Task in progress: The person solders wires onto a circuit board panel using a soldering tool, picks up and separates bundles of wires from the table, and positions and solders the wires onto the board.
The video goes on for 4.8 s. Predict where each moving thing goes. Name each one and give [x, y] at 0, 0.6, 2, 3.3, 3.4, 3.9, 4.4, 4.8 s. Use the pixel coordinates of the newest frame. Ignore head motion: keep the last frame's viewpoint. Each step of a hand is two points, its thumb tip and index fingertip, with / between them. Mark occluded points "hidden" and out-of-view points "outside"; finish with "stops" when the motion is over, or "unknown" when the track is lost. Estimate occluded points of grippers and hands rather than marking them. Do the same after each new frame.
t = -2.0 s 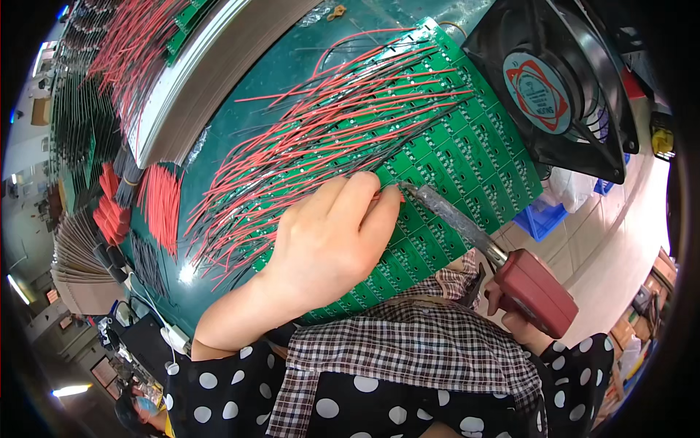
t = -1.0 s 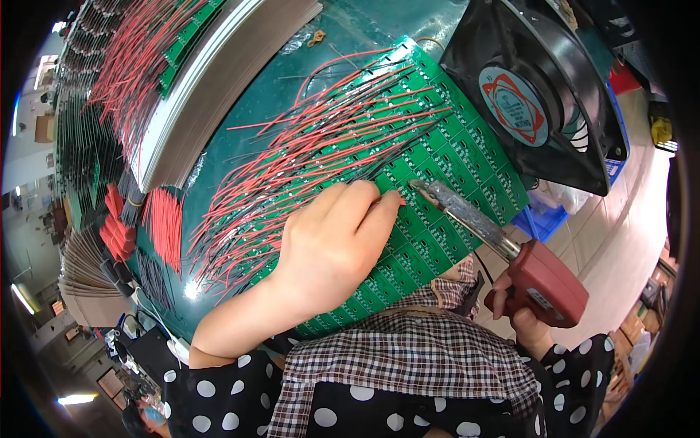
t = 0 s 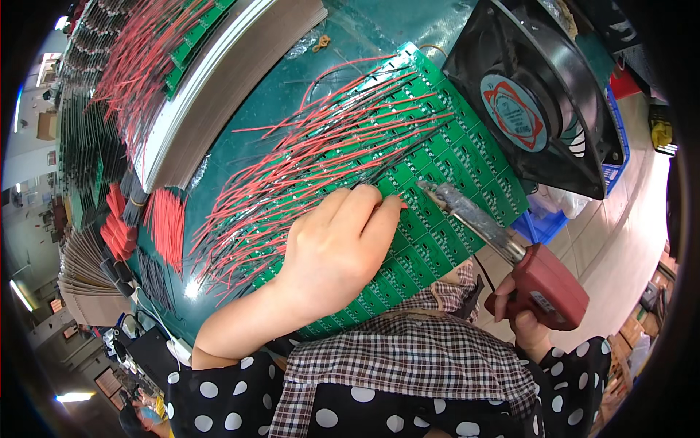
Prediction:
red soldering gun: [536, 274] [538, 270] [550, 264] [545, 266] [539, 267] [552, 264] [557, 259] [554, 257]
small bunch of red wires: [404, 205] [423, 193] [439, 180] [437, 178] [437, 178] [437, 177] [451, 157] [454, 162]
left hand: [374, 220]/[391, 200] [401, 208]/[410, 188] [406, 197]/[429, 175] [402, 196]/[428, 175] [404, 195]/[427, 173] [407, 193]/[429, 175] [426, 168]/[434, 155] [424, 172]/[443, 157]
right hand: [526, 322]/[508, 263] [530, 317]/[512, 264] [541, 308]/[520, 259] [524, 309]/[520, 257] [506, 311]/[515, 258] [540, 310]/[524, 249] [542, 306]/[518, 259] [544, 302]/[524, 252]

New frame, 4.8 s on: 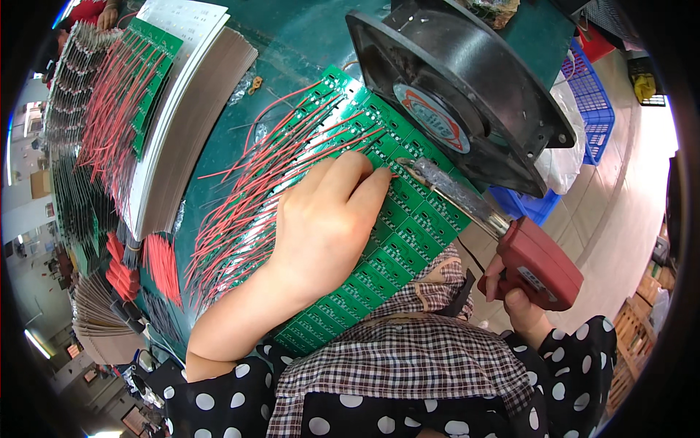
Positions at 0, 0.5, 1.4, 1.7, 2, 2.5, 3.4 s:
red soldering gun: [525, 249] [521, 252] [525, 251] [522, 250] [523, 251] [532, 258] [512, 330]
small bunch of red wires: [394, 175] [394, 173] hidden hidden hidden hidden [145, 277]
left hand: [366, 190]/[380, 173] [370, 197]/[380, 170] [383, 176]/[395, 153] [378, 172]/[393, 156] [384, 175]/[396, 153] [373, 183]/[377, 170] [147, 291]/[147, 283]
right hand: [514, 298]/[494, 246] [481, 302]/[498, 236] [487, 293]/[492, 255] [482, 287]/[486, 258] [484, 292]/[490, 250] [501, 308]/[494, 255] [477, 357]/[491, 313]

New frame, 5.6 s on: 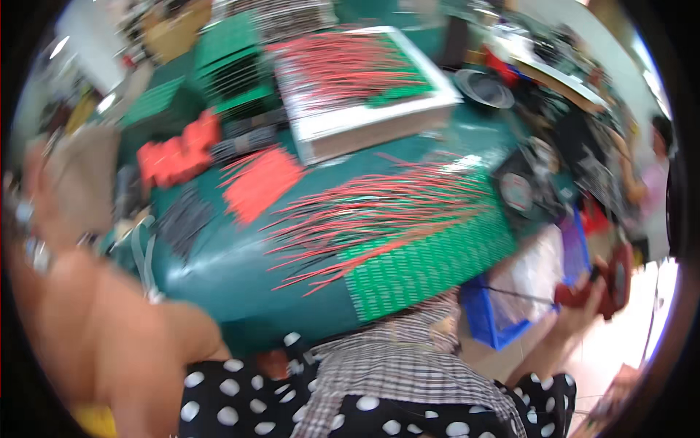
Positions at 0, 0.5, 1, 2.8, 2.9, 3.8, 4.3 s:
red soldering gun: [615, 279] [557, 257] [552, 259] hidden hidden [519, 204] [426, 308]
small bunch of black wires: [186, 217] [190, 208] [196, 212] [214, 220] [214, 220] [264, 241] [360, 331]
right hand: [601, 277]/[610, 261] [544, 279]/[548, 257] [537, 280]/[541, 259] [510, 195]/[483, 188] [511, 195]/[484, 188] [525, 236]/[504, 216] [436, 322]/[438, 285]

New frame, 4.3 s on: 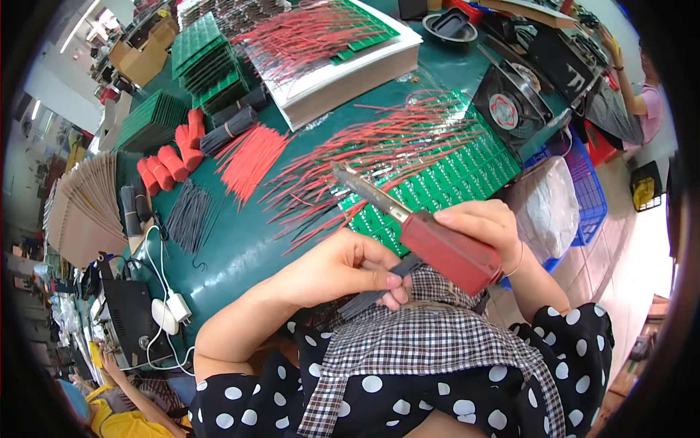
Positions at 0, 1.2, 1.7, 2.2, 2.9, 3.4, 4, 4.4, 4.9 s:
red soldering gun: [433, 241] [496, 221] [369, 132] [358, 149] [491, 263] [478, 265] [475, 271] [486, 278] [478, 272]
small bunch of black wires: [377, 288] [365, 273] [305, 273] [307, 275] [351, 240] [319, 252] [283, 266] stops
left hand: [395, 282]/[406, 284] [356, 272]/[363, 256] [365, 267]/[370, 255] [367, 267]/[372, 253] [333, 259]/[340, 236] [337, 255]/[344, 232] stops
right hand: [449, 256]/[437, 211] [482, 263]/[471, 225] [386, 136]/[361, 147] [377, 153]/[347, 165] [457, 288]/[463, 270] [465, 305]/[455, 290] [460, 305]/[453, 293] [468, 317]/[462, 291] [461, 306]/[455, 291]

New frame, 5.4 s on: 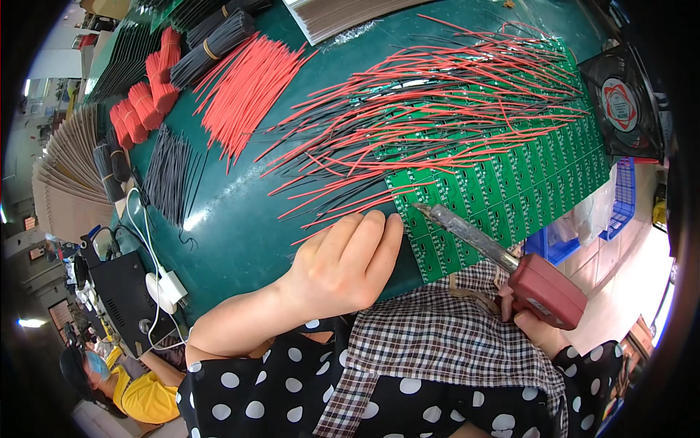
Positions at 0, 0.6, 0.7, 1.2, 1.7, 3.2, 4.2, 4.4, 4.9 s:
red soldering gun: [534, 281] [525, 265] [528, 264] [552, 272] [547, 271] [541, 276] [533, 283] [541, 278] [533, 278]
small bunch of black wires: [293, 254] [366, 215] [373, 208] [410, 221] [382, 214] hidden hidden hidden hidden
left hand: [373, 242]/[393, 215] [352, 226]/[364, 213] [355, 222]/[368, 205] [376, 232]/[397, 211] [347, 232]/[360, 204] [376, 243]/[399, 210] [397, 230]/[420, 201] stops
right hand: [498, 320]/[500, 286] [500, 302]/[504, 254] [503, 301]/[508, 254] [534, 314]/[522, 270] [531, 315]/[509, 280] [513, 321]/[507, 280] [510, 312]/[514, 279] [507, 319]/[506, 288] [508, 314]/[510, 276]

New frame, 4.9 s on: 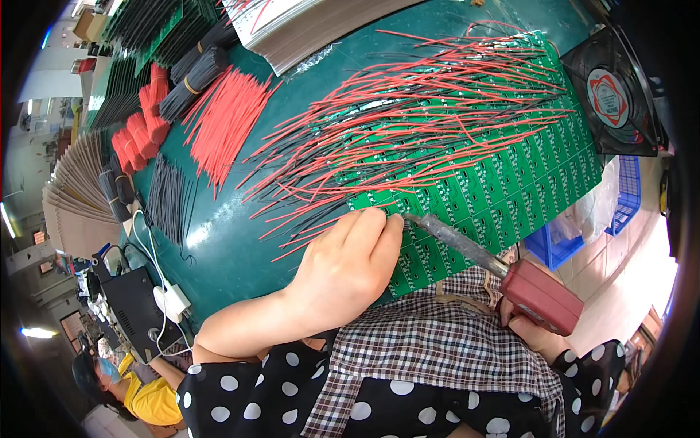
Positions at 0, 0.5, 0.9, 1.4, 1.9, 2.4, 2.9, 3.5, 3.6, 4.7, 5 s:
red soldering gun: [527, 287] [544, 278] [557, 272] [562, 268] [533, 236] [514, 248] [519, 260] [517, 294] [523, 293] [524, 259] [575, 257]
small bunch of black wires: hidden [402, 222] [364, 218] [353, 255] [481, 282] [433, 312] [427, 317] [433, 325] [432, 330] [431, 306] [385, 159]
left hand: [376, 242]/[397, 218] [375, 238]/[391, 218] [342, 231]/[352, 218] [331, 264]/[346, 252] [477, 291]/[480, 286] [478, 287]/[489, 287] [480, 294]/[484, 292] [488, 311]/[486, 309] [484, 316]/[482, 314] [471, 300]/[471, 302] [362, 188]/[382, 164]
right hand: [500, 324]/[503, 285] [530, 319]/[515, 274] [538, 320]/[525, 270] [546, 314]/[542, 256] [481, 314]/[496, 249] [482, 295]/[517, 215] [485, 304]/[501, 250] [488, 313]/[504, 285] [488, 316]/[502, 290] [515, 277]/[537, 237] [522, 303]/[541, 249]

